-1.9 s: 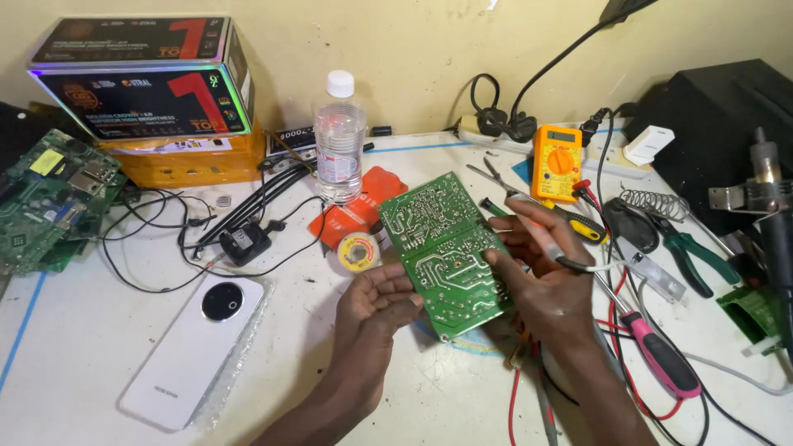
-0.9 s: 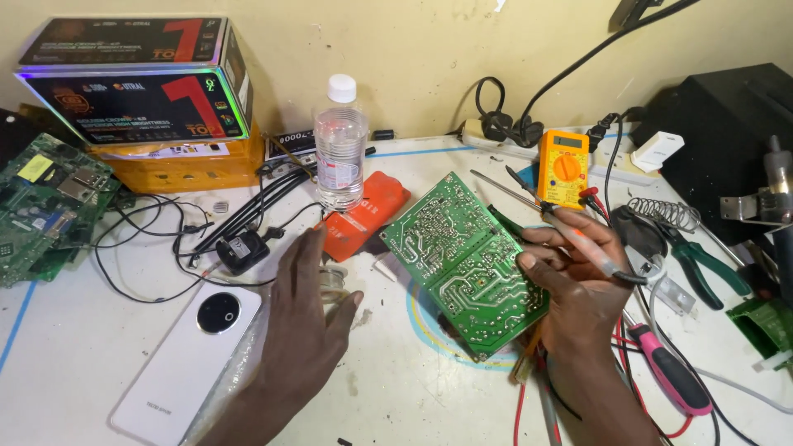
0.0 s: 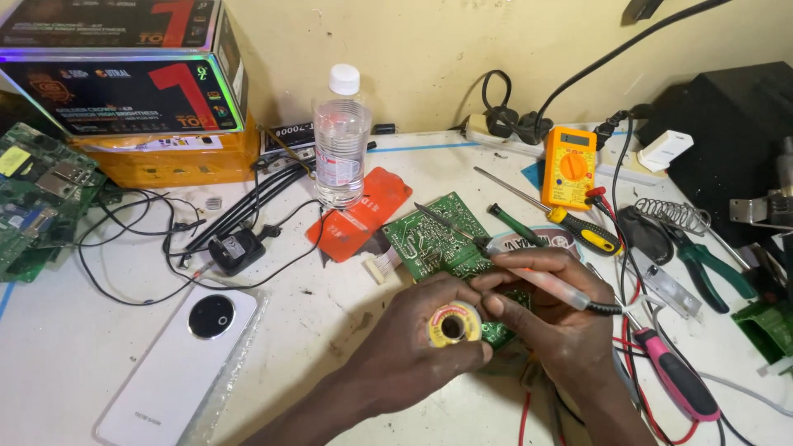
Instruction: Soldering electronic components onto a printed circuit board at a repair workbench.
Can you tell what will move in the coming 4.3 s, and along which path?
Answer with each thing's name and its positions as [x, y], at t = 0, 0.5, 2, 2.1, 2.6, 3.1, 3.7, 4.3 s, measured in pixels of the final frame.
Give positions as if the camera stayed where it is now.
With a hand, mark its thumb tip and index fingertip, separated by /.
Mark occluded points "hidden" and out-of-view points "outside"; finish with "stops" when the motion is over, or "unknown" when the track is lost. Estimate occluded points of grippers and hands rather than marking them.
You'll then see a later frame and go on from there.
soldering iron with translucent handle: [530, 275] [548, 256] [559, 255] [557, 255] [557, 261] stops
solder wire spool with yellow label: [454, 326] [421, 304] hidden hidden hidden hidden hidden hidden
left hand: [483, 351]/[488, 319] [460, 306]/[453, 304] [418, 253]/[434, 243] stops
right hand: [488, 305]/[496, 261] [497, 287]/[515, 257] [556, 263]/[558, 255] [560, 262]/[560, 254] [558, 268]/[560, 258] stops

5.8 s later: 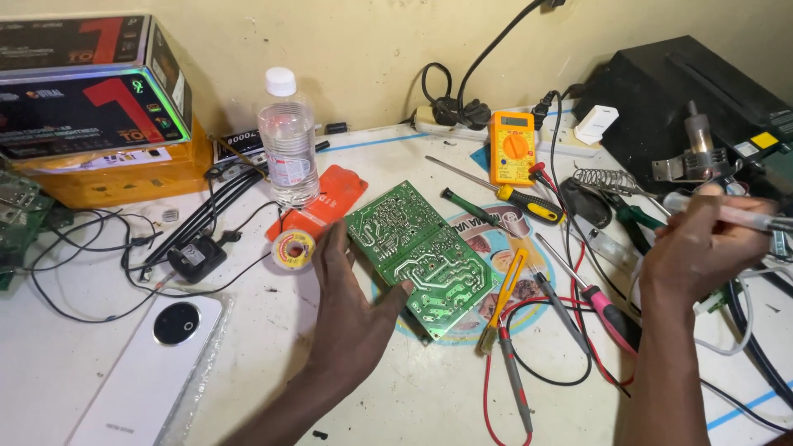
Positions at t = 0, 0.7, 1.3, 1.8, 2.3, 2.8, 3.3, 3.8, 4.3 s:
green and yellow circuit board: [421, 259] [420, 262] [414, 260] [421, 223] [383, 246] [380, 245] [383, 244] stops
soldering iron with translucent handle: [704, 209] [688, 204] [668, 197] stops
left hand: [406, 289]/[341, 222] [396, 282]/[350, 238] [399, 279]/[354, 237] [404, 235]/[413, 181] [329, 208]/[429, 211] [324, 209]/[420, 210] [321, 216]/[427, 222] [324, 215]/[421, 217] [323, 216]/[416, 216]
right hand: [714, 190]/[712, 211] [660, 184]/[665, 206] [437, 246]/[454, 242] [446, 266]/[455, 237] [453, 249]/[465, 226] [427, 261]/[437, 233] [433, 258]/[442, 227] stops

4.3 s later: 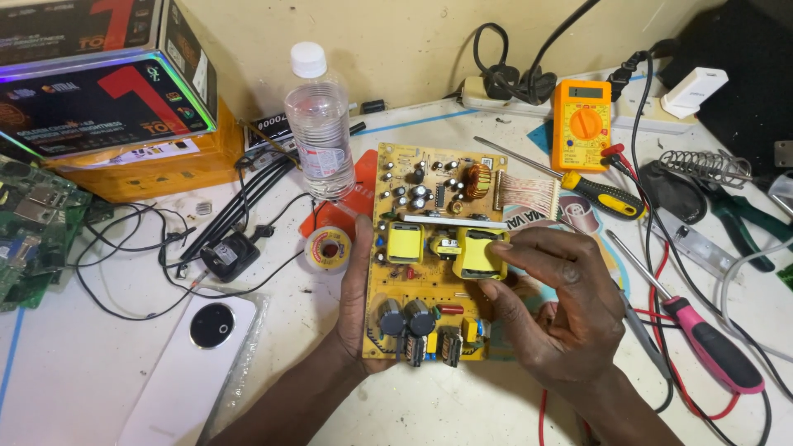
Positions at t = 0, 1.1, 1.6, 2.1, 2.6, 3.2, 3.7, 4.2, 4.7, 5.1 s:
green and yellow circuit board: [435, 253] [433, 253] [434, 253] [430, 253] [453, 252] [495, 217] [494, 222] [480, 232] [489, 219] [490, 230]
left hand: [360, 222]/[467, 219] [354, 220]/[467, 219] [362, 228]/[467, 222] [360, 238]/[466, 229] [443, 249]/[439, 180] [468, 266]/[392, 166] [473, 264]/[440, 188] [477, 278]/[463, 215] [473, 267]/[445, 201] [513, 321]/[496, 206]
right hand: [491, 280]/[506, 247] [493, 282]/[505, 253] [496, 279]/[484, 267] [466, 302]/[448, 262] [441, 355]/[452, 262] [584, 295]/[498, 220] [589, 292]/[501, 219] [578, 296]/[498, 224] [593, 294]/[522, 205] [499, 308]/[502, 237]

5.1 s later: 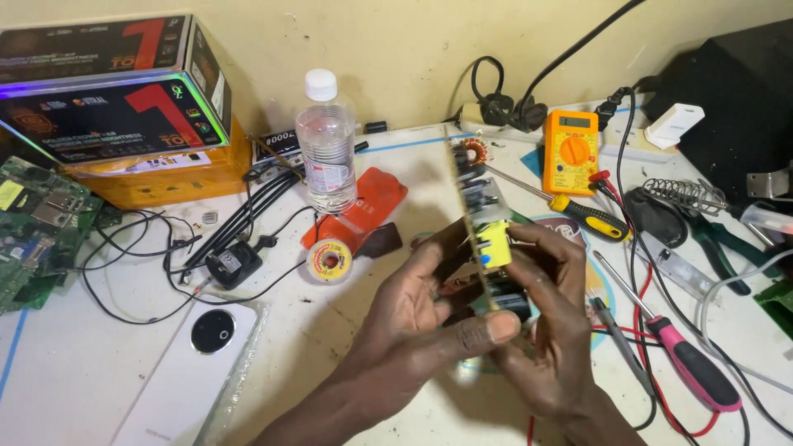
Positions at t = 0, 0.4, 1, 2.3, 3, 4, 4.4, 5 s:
green and yellow circuit board: [484, 242] [451, 227] [456, 226] [523, 219] [505, 224] [459, 254] [456, 252] [451, 249]
soldering iron with translucent handle: [771, 219] [771, 219] [771, 219] [771, 219] [771, 219] [771, 219] [779, 222] outside
left hand: [504, 321]/[491, 220] [442, 263]/[452, 213] [424, 264]/[428, 242] [489, 279]/[505, 234] [454, 264]/[406, 217] [441, 274]/[441, 237] [441, 273]/[437, 232] [438, 268]/[434, 230]
right hand: [492, 316]/[496, 250] [447, 317]/[479, 259] [442, 320]/[470, 277] [610, 255]/[553, 213] [600, 257]/[551, 218] [748, 233]/[746, 246] outside outside

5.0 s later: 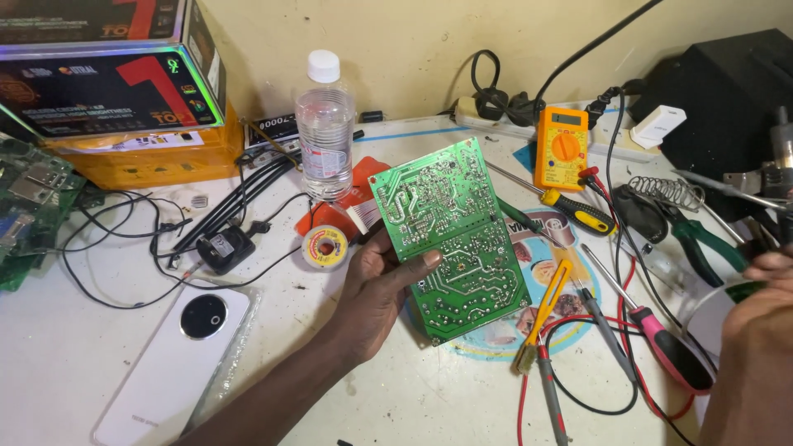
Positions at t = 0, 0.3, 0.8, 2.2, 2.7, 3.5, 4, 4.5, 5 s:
green and yellow circuit board: [450, 240] [426, 229] stops
soldering iron with translucent handle: [783, 208] [632, 258] [541, 304] [519, 323] [542, 301] [528, 312] [522, 318] stops
left hand: [437, 258]/[432, 221] [413, 241]/[413, 213] [407, 234]/[407, 204] [410, 237]/[409, 211] [410, 238]/[410, 211] [410, 238]/[410, 212] [406, 233]/[408, 206] stops
right hand: outside/[782, 255] [622, 255]/[659, 255] [520, 303]/[532, 292] [495, 313]/[508, 323] [525, 298]/[530, 286] [513, 302]/[506, 290] [505, 306]/[511, 316] [496, 314]/[503, 319] [499, 309]/[498, 309]

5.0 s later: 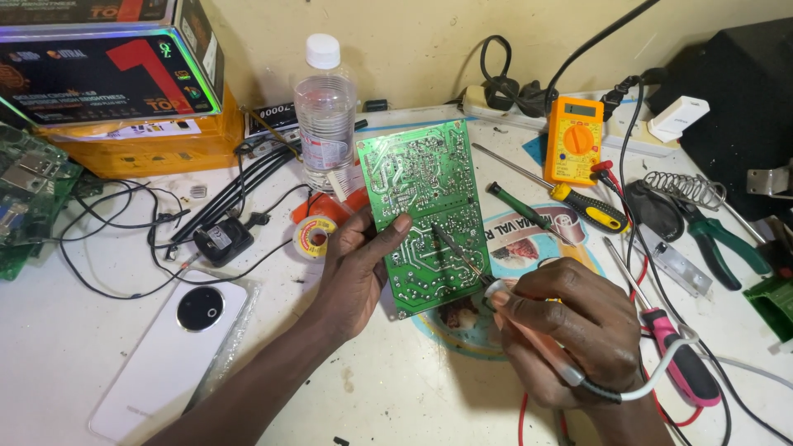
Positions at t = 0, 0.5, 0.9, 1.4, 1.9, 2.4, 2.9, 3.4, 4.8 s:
soldering iron with translucent handle: [522, 317] [536, 310] [555, 287] [545, 301] [540, 303] [559, 290] [557, 287] [546, 291] [571, 288]
right hand: [501, 304]/[499, 304] [513, 302]/[523, 296] [538, 289]/[553, 273] [524, 298]/[531, 283] [521, 295]/[523, 279] [542, 293]/[559, 276] [544, 285]/[562, 267] [533, 285]/[544, 272] [555, 285]/[565, 273]

